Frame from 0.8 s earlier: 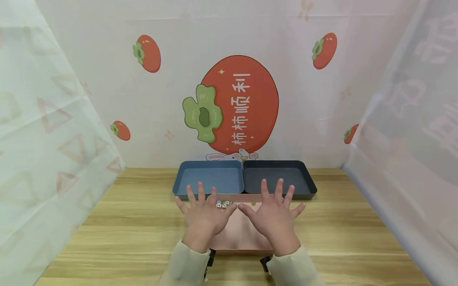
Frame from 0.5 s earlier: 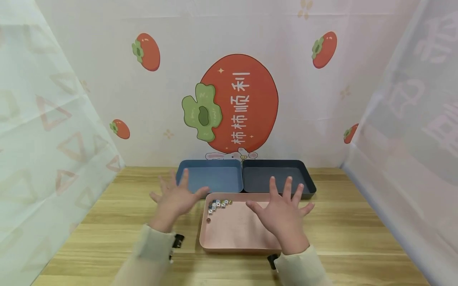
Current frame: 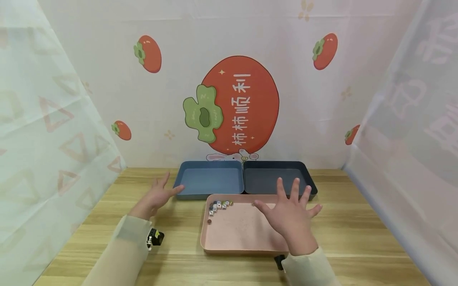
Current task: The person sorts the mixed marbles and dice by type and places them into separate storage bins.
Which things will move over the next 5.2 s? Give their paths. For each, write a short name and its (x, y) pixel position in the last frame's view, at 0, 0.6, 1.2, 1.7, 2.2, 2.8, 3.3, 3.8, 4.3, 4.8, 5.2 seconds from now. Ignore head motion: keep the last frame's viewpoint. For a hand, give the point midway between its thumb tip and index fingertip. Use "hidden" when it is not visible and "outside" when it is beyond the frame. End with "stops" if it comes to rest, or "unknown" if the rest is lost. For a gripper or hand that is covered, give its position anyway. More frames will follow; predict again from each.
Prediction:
left hand: (175, 179) (175, 188) stops

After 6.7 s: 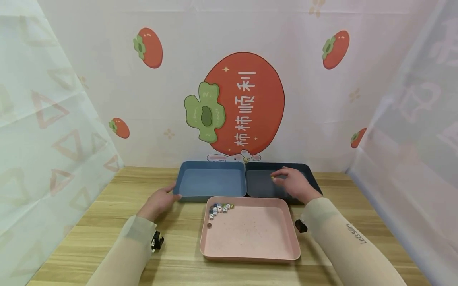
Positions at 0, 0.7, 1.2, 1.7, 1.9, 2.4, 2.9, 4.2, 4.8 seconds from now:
yellow-green glass marble: (274, 179) (294, 175) (273, 191) stops
right hand: (273, 179) (294, 174) (294, 172) (285, 167) (276, 164) (243, 170) (211, 209) (206, 230) (208, 231)

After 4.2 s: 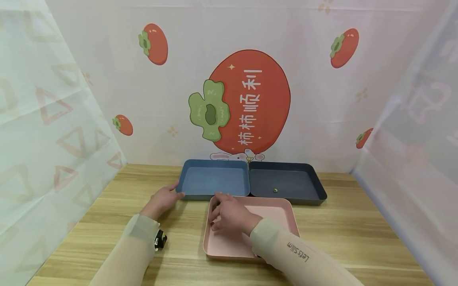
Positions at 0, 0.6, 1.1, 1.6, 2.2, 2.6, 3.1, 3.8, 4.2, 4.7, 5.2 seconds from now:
brown glass marble: (212, 225) (212, 225) (214, 226) (215, 226) (215, 212) (233, 191) (267, 178) (293, 179) (295, 181) (280, 192) (280, 192)
right hand: (210, 229) (212, 230) (213, 231) (214, 231) (215, 216) (233, 194) (269, 179) (294, 180) (295, 180) (292, 178) (277, 166)

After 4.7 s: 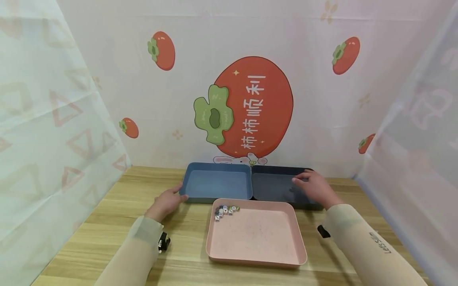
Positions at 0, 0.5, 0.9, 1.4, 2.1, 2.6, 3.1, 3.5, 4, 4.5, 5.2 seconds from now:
white die: (230, 212) (230, 212) (230, 212) (230, 212) (230, 212) (233, 214) (233, 214) (233, 215) (232, 214) (239, 183) (240, 182)
right hand: (294, 182) (280, 169) (258, 176) (235, 196) (230, 215) (233, 216) (233, 217) (233, 219) (232, 219) (240, 187) (241, 178)

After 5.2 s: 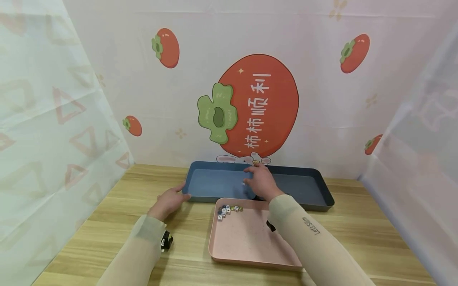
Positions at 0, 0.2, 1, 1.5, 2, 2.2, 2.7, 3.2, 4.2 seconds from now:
amber glass marble: (241, 209) (241, 209) (241, 209) (241, 209) (241, 209) (242, 210) (241, 209) (252, 199) (274, 177)
right hand: (244, 178) (246, 176) (247, 183) (240, 209) (241, 211) (242, 212) (241, 213) (241, 214) (273, 179)

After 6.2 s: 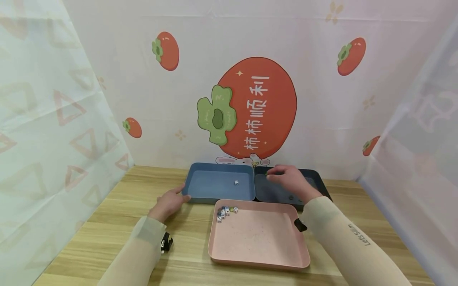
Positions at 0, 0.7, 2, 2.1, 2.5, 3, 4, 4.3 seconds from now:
white die: (235, 210) (235, 210) (237, 214) (237, 213) (236, 213) (238, 209) (241, 191) (241, 191)
right hand: (268, 176) (237, 211) (238, 216) (237, 216) (237, 216) (239, 211) (246, 179) (241, 183)

